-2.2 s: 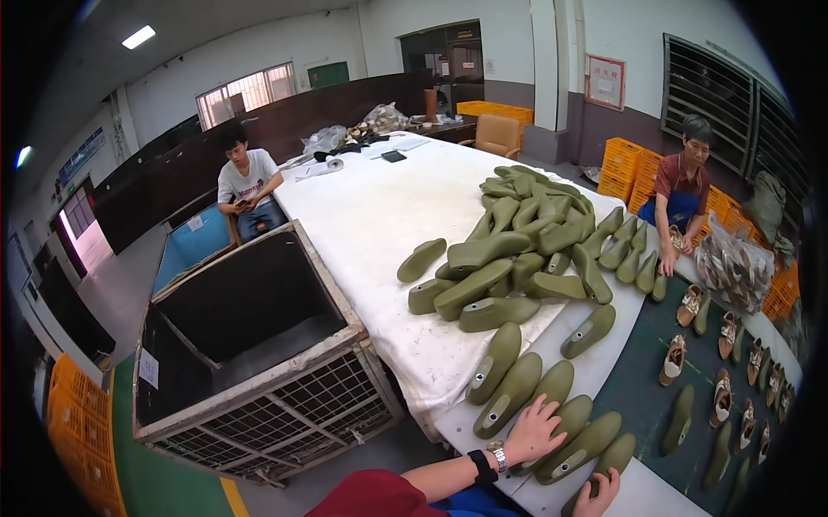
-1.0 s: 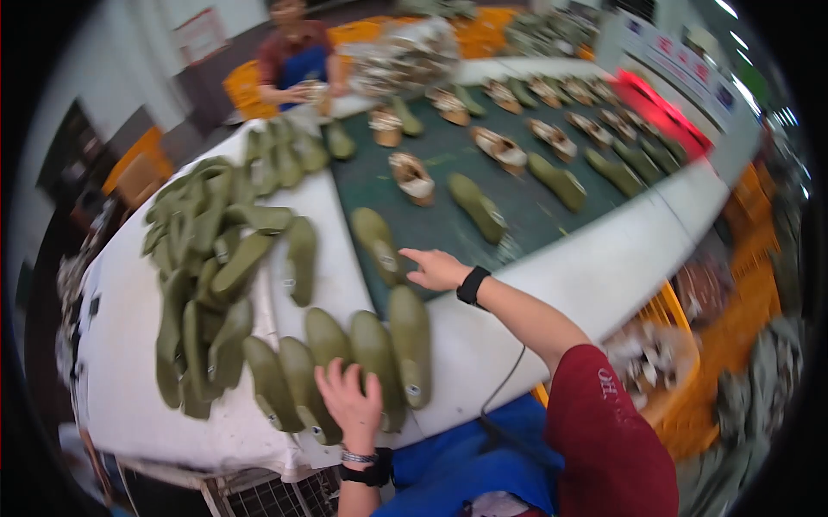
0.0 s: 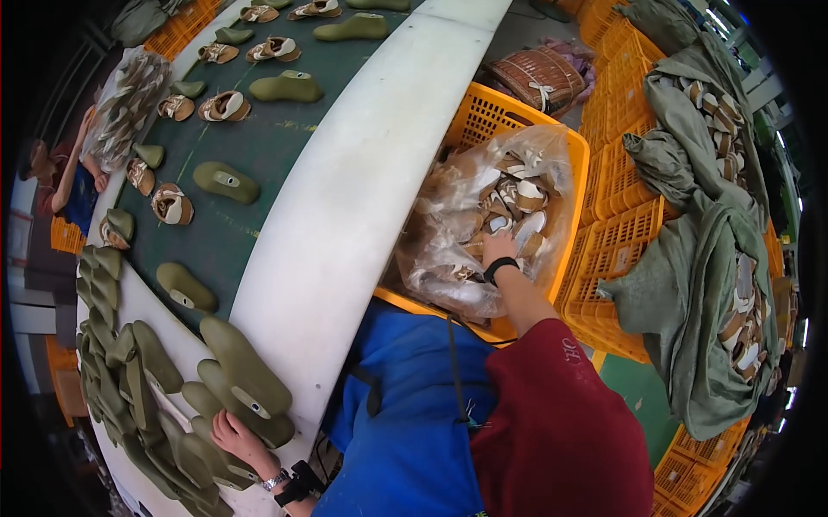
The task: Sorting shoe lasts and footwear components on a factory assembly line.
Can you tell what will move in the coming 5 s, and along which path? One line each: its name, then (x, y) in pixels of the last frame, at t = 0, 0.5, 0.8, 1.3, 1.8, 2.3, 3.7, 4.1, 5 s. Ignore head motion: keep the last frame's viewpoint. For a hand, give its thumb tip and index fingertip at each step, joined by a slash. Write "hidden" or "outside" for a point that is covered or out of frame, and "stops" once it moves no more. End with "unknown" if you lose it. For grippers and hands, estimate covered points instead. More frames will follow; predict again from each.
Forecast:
brown and white shoe upper: hidden (496, 177) (346, 287) (245, 380) (225, 404) (218, 405) (206, 381) (164, 320) (131, 310)
left hand: (229, 417)/(225, 414) (234, 414)/(221, 412) (276, 400)/(242, 373) (277, 395)/(242, 372) (242, 406)/(228, 399) (235, 416)/(212, 405) (243, 416)/(211, 411) (247, 449)/(226, 454) (244, 447)/(225, 450)
right hand: (486, 249)/(490, 240) (555, 144)/(545, 145) (373, 156)/(366, 175) (262, 372)/(226, 347) (257, 388)/(226, 394) (263, 393)/(248, 409) (266, 392)/(250, 371) (180, 322)/(174, 308) (329, 239)/(317, 231)

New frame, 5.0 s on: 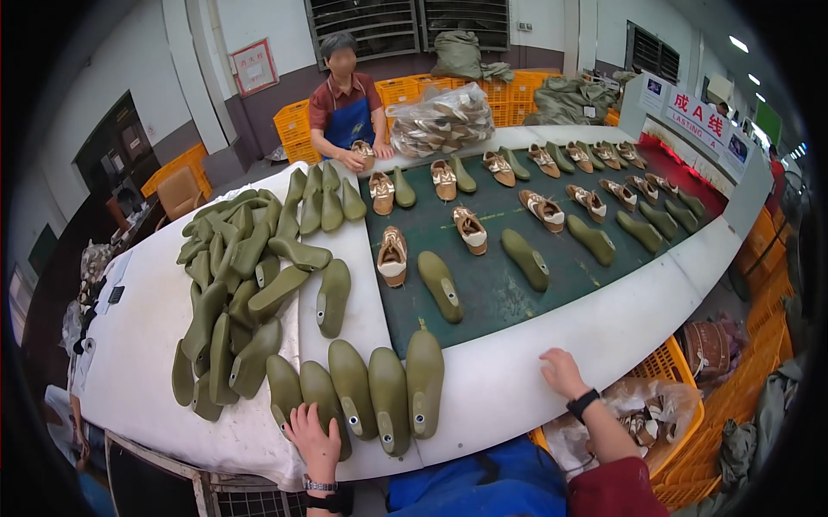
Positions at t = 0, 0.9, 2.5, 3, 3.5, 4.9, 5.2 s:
left hand: (331, 422)/(314, 406) outside outside outside outside (421, 409)/(412, 381) (424, 406)/(416, 380)
right hand: (541, 370)/(539, 358) (544, 386)/(544, 373) (545, 377)/(543, 366) (544, 377)/(543, 366) (547, 380)/(546, 367) (554, 466)/(558, 458) (553, 463)/(555, 462)

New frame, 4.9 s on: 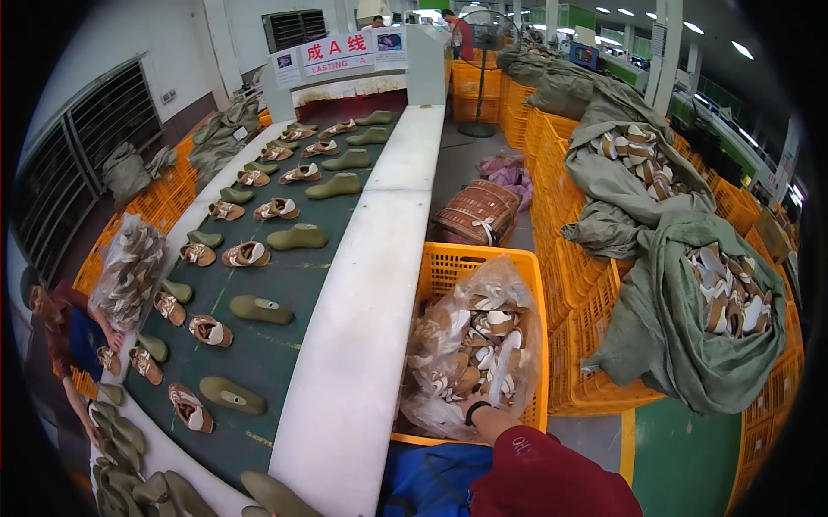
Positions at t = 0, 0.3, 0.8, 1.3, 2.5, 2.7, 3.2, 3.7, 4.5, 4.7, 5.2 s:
brown and white shoe upper: (502, 368) (501, 371) (455, 377) (363, 340) (330, 418) stops
left hand: outside/(274, 515) outside/(273, 514) outside/(273, 515) outside/(280, 516) outside outside outside stops
right hand: (465, 415)/(461, 405) (463, 412)/(466, 406) (476, 368)/(475, 365) (408, 363)/(401, 337) outside/(294, 512) (307, 514)/(294, 508) outside/(292, 511) stops

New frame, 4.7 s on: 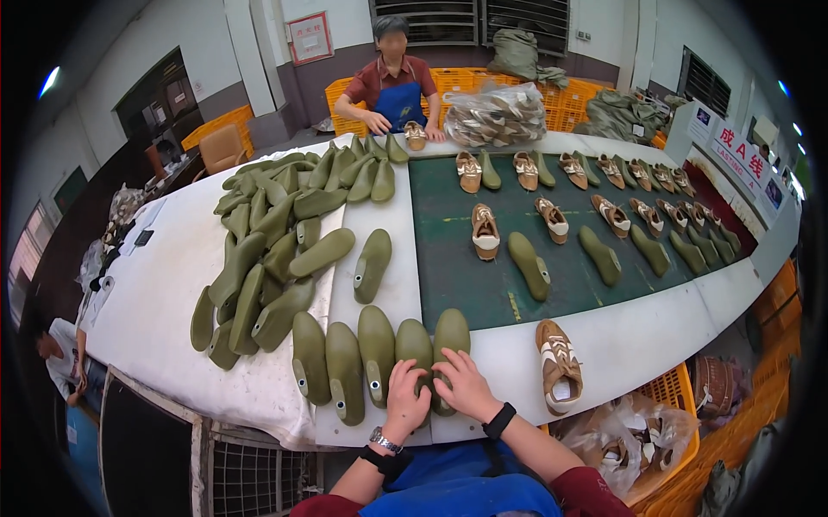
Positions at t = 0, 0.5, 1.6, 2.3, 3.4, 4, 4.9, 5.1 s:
brown and white shoe upper: (559, 366) (559, 366) (559, 366) (564, 371) (570, 356) (520, 249) (436, 226) (435, 228)
green shoe last: (452, 345) (452, 345) (446, 284) (464, 279) stops
right hand: (437, 382)/(437, 367) (437, 383)/(438, 367) (447, 311)/(447, 287) (550, 352)/(547, 341) (572, 384)/(574, 372) (533, 266)/(534, 251) (454, 255)/(444, 240) (477, 290)/(465, 284)

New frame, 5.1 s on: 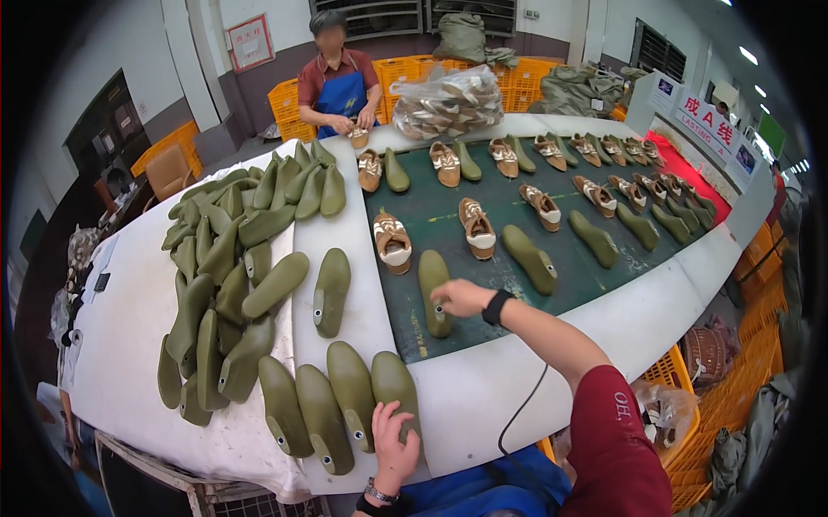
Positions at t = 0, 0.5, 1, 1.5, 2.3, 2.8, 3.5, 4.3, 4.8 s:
brown and white shoe upper: (392, 242) (392, 242) (393, 256) (480, 412) (480, 423) (480, 418) (482, 423) (404, 233) (405, 228)
left hand: (412, 431)/(411, 418) (406, 434)/(405, 419) (407, 437)/(407, 423) (459, 430)/(459, 404) (460, 420)/(453, 401) (448, 409)/(438, 384) (461, 428)/(470, 423) (413, 431)/(408, 413) (411, 423)/(404, 408)
right hand: (448, 304)/(434, 298) (429, 290)/(426, 289) (394, 278)/(394, 277) (475, 459)/(478, 454) (479, 427)/(469, 415) (490, 425)/(485, 426) (504, 424)/(504, 404) (422, 261)/(415, 238) (454, 371)/(442, 362)

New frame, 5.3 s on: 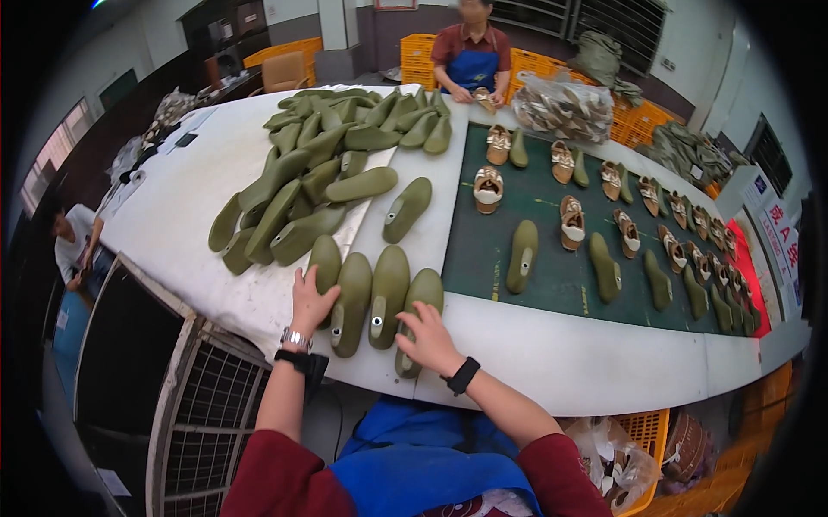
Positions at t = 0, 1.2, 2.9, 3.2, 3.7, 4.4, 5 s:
green shoe last: (420, 317) (481, 330) stops
green shoe last: (322, 271) (383, 302) stops
green shoe last: (406, 209) (415, 208) (428, 217) stops
green shoe last: (361, 184) (361, 184) (397, 198) (392, 168) stops
green shoe last: (307, 233) (307, 233) (307, 233) (307, 233) (315, 240) (391, 222) (391, 222)
green shoe last: (320, 181) (320, 181) (320, 181) (320, 181) (320, 181) (324, 170) (346, 218)
left hand: (335, 289)/(316, 267) (408, 226)/(408, 211) (401, 235)/(408, 209) (384, 200)/(384, 178) (306, 258)/(292, 247) (322, 195)/(325, 180) (325, 223)/(335, 230)
right hand: (398, 339)/(400, 315) (462, 344)/(463, 313) (455, 344)/(457, 315) (452, 346)/(453, 317) (453, 338)/(454, 310) (452, 342)/(455, 314) (448, 337)/(450, 309)

